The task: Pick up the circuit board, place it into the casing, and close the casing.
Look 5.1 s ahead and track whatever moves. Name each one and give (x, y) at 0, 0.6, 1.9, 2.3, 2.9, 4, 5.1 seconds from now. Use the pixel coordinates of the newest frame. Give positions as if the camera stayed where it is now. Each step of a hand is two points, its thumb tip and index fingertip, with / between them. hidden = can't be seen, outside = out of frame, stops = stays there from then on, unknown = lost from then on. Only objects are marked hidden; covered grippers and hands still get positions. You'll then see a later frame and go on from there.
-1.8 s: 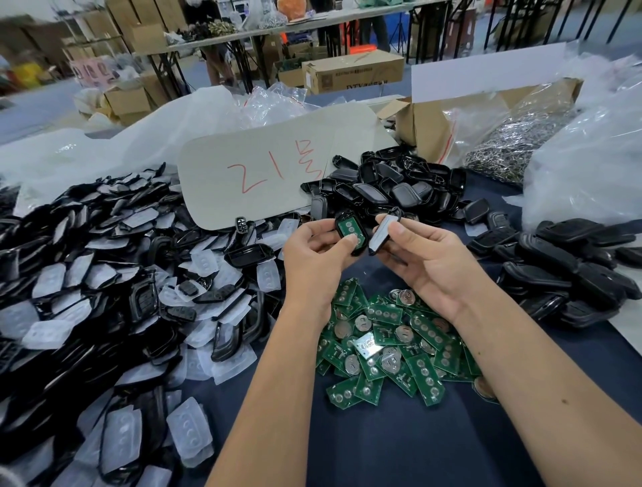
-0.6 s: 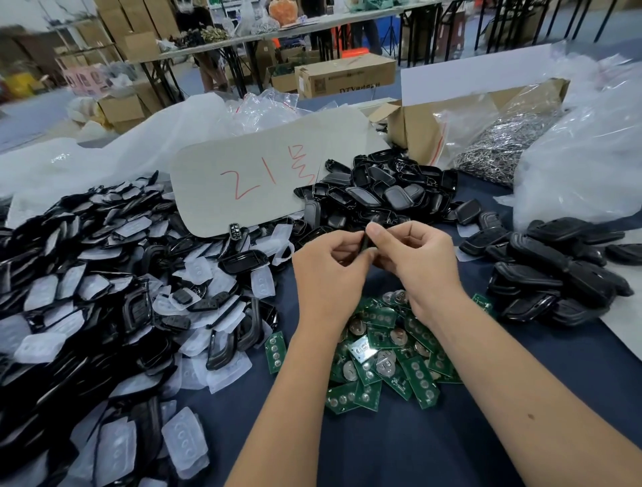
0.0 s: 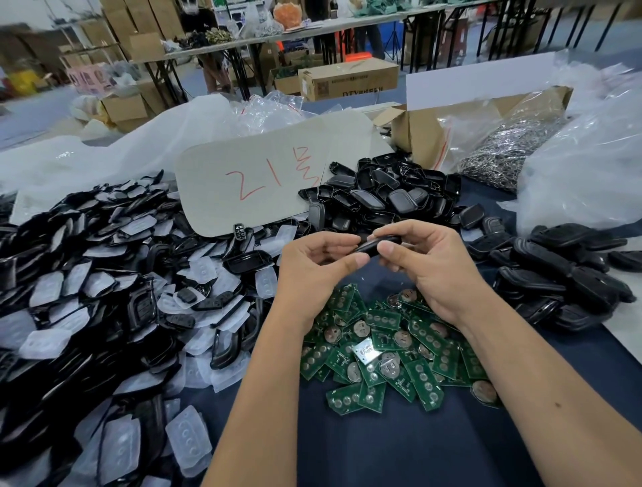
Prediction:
black key fob casing half: (373, 247) (373, 243) (358, 252) (363, 246) (367, 248) (350, 247) (359, 245)
black casing cover with translucent button pad: (375, 243) (374, 239) (359, 247) (363, 242) (367, 244) (351, 244) (360, 241)
left hand: (365, 259)/(359, 242) (365, 256)/(363, 239) (336, 242)/(342, 238) (350, 248)/(350, 235) (359, 257)/(355, 239) (386, 264)/(364, 245) (367, 260)/(339, 241)
right hand: (379, 248)/(375, 234) (386, 245)/(378, 234) (361, 261)/(357, 232) (371, 246)/(368, 233) (366, 256)/(372, 242) (370, 239)/(366, 247) (377, 241)/(386, 252)

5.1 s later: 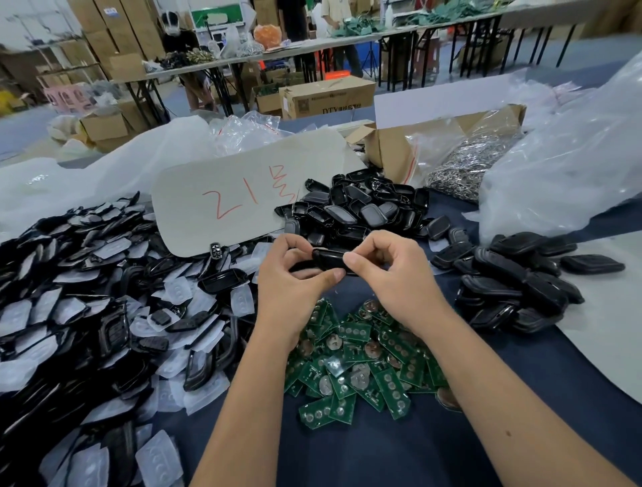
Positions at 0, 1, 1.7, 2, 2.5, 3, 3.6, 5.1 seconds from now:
black key fob casing half: (330, 260) (509, 243) hidden hidden hidden hidden hidden hidden
black casing cover with translucent button pad: (331, 256) (509, 240) hidden hidden hidden hidden hidden hidden
black key fob casing half: hidden hidden hidden (274, 263) (301, 269) (309, 267) (321, 273) (324, 266)
left hand: (339, 274)/(311, 256) (486, 232)/(466, 242) (276, 265)/(279, 258) (269, 270)/(279, 252) (295, 268)/(301, 250) (301, 267)/(292, 270) (311, 264)/(315, 270) (317, 274)/(309, 267)
right hand: (348, 255)/(356, 266) (528, 218)/(529, 211) (309, 327)/(321, 302) (315, 277)/(320, 271) (338, 251)/(341, 253) (338, 249)/(342, 252) (330, 254)/(336, 255) (326, 262)/(331, 257)

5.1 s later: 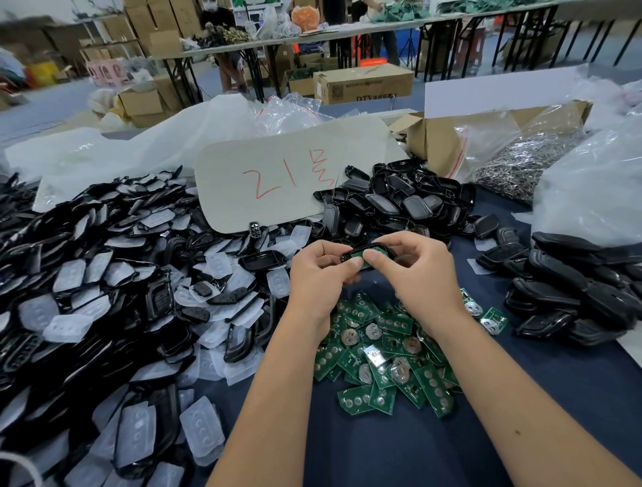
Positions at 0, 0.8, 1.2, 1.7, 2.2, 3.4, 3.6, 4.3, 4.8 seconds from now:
black key fob casing half: (365, 254) (254, 238) (180, 265) (194, 265) (196, 261) (383, 271) (382, 276) (380, 269) (380, 265)
green circuit board: (364, 256) (257, 241) (182, 269) (196, 266) (200, 265) (383, 271) (382, 270) (381, 266) (380, 264)
black casing cover with translucent button pad: hidden hidden hidden hidden hidden (402, 238) (402, 242) (410, 229) (418, 238)
left hand: (356, 263)/(349, 254) (246, 227)/(242, 230) (176, 253)/(169, 258) (187, 248)/(183, 251) (191, 262)/(185, 249) (383, 246)/(387, 235) (386, 247)/(391, 238) (394, 249)/(402, 243) (381, 262)/(368, 249)
right hand: (368, 250)/(374, 246) (261, 295)/(272, 289) (200, 433)/(194, 386) (241, 311)/(254, 301) (185, 435)/(215, 399) (410, 241)/(409, 232) (413, 241)/(411, 228) (400, 239)/(407, 228) (429, 233)/(416, 225)

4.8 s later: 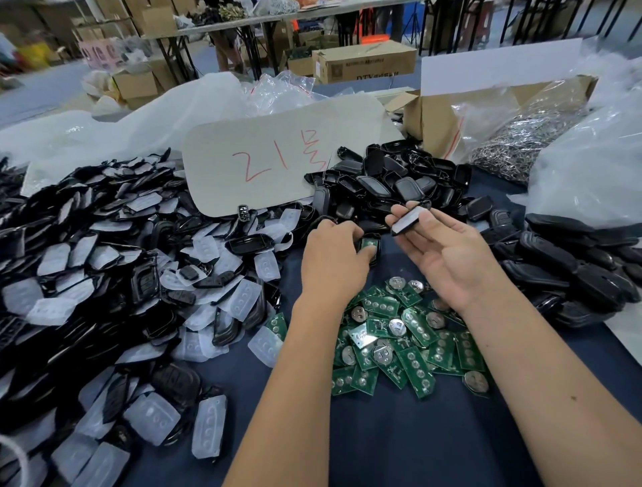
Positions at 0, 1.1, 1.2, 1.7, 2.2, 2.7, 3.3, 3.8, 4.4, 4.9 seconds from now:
black key fob casing half: (369, 248) (354, 232) (355, 231) (378, 238) (376, 233) (386, 239) (382, 236) (385, 232) (378, 246) (375, 223)
green circuit board: (369, 247) (355, 232) (356, 232) hidden hidden hidden hidden hidden hidden hidden
black casing cover with translucent button pad: (407, 220) (384, 233) (384, 234) (384, 232) (382, 230) (388, 235) (383, 233) (386, 229) (378, 242) (376, 220)
left hand: (370, 245)/(358, 232) (356, 241)/(352, 235) (359, 241)/(356, 237) (375, 240)/(384, 235) (373, 247)/(388, 241) (374, 252)/(382, 237) (379, 246)/(375, 231) (380, 244)/(374, 234) (368, 257)/(364, 241) (384, 245)/(375, 220)
right hand: (418, 215)/(405, 207) (395, 228)/(381, 221) (395, 228)/(381, 222) (388, 227)/(384, 223) (392, 222)/(386, 208) (385, 233)/(381, 225) (394, 234)/(390, 226) (394, 233)/(388, 220) (372, 258)/(378, 240) (391, 222)/(389, 217)

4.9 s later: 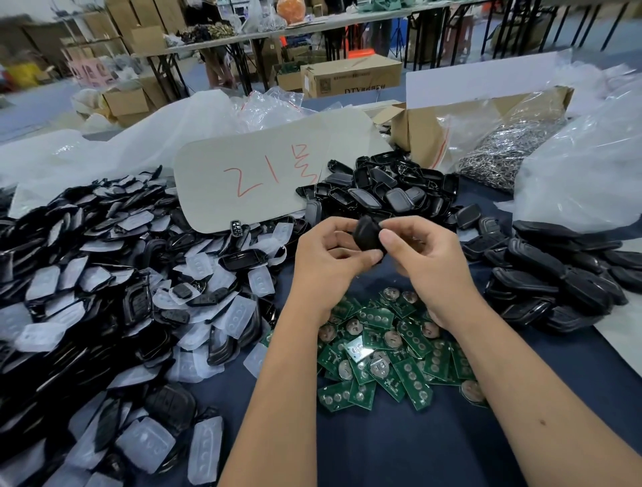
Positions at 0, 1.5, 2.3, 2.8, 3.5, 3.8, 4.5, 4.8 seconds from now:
black key fob casing half: (367, 235) (364, 230) (380, 240) (366, 237) (529, 233) hidden hidden hidden
black casing cover with translucent button pad: (368, 232) (364, 227) (380, 237) (366, 234) (530, 229) hidden hidden hidden
left hand: (377, 257)/(366, 232) (373, 233)/(374, 219) (371, 243)/(370, 229) (362, 249)/(347, 231) (523, 235)/(513, 225) (489, 239)/(499, 230) (363, 239)/(367, 235) (341, 239)/(342, 238)
right hand: (382, 234)/(380, 229) (380, 239)/(372, 229) (393, 227)/(394, 251) (383, 233)/(382, 235) (548, 221)/(549, 225) (556, 206)/(551, 207) (422, 225)/(414, 228) (361, 229)/(376, 230)

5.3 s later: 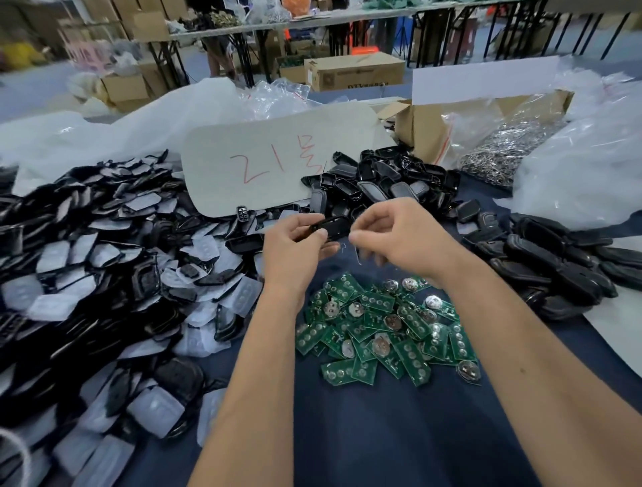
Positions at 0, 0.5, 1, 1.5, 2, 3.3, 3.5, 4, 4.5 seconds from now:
black key fob casing half: (332, 228) (352, 239) (350, 244) (353, 239) (344, 220) (153, 243) (135, 247) (319, 243) (364, 258)
green circuit board: (358, 252) (366, 224) (355, 242) (355, 241) (345, 222) (156, 245) (136, 249) (319, 244) (363, 261)
black casing cover with translucent button pad: hidden hidden hidden hidden hidden hidden hidden (363, 212) (377, 245)
left hand: (319, 235)/(322, 222) (342, 241)/(348, 226) (347, 240)/(349, 230) (348, 245)/(347, 234) (335, 225)/(331, 217) (155, 246)/(152, 232) (141, 247)/(128, 234) (317, 240)/(315, 220) (365, 231)/(372, 227)
right hand: (353, 237)/(356, 241) (377, 229)/(376, 217) (367, 237)/(367, 235) (353, 236)/(376, 236) (352, 228)/(356, 220) outside/(93, 451) (108, 462)/(109, 450) (360, 221)/(358, 231) (373, 253)/(377, 239)

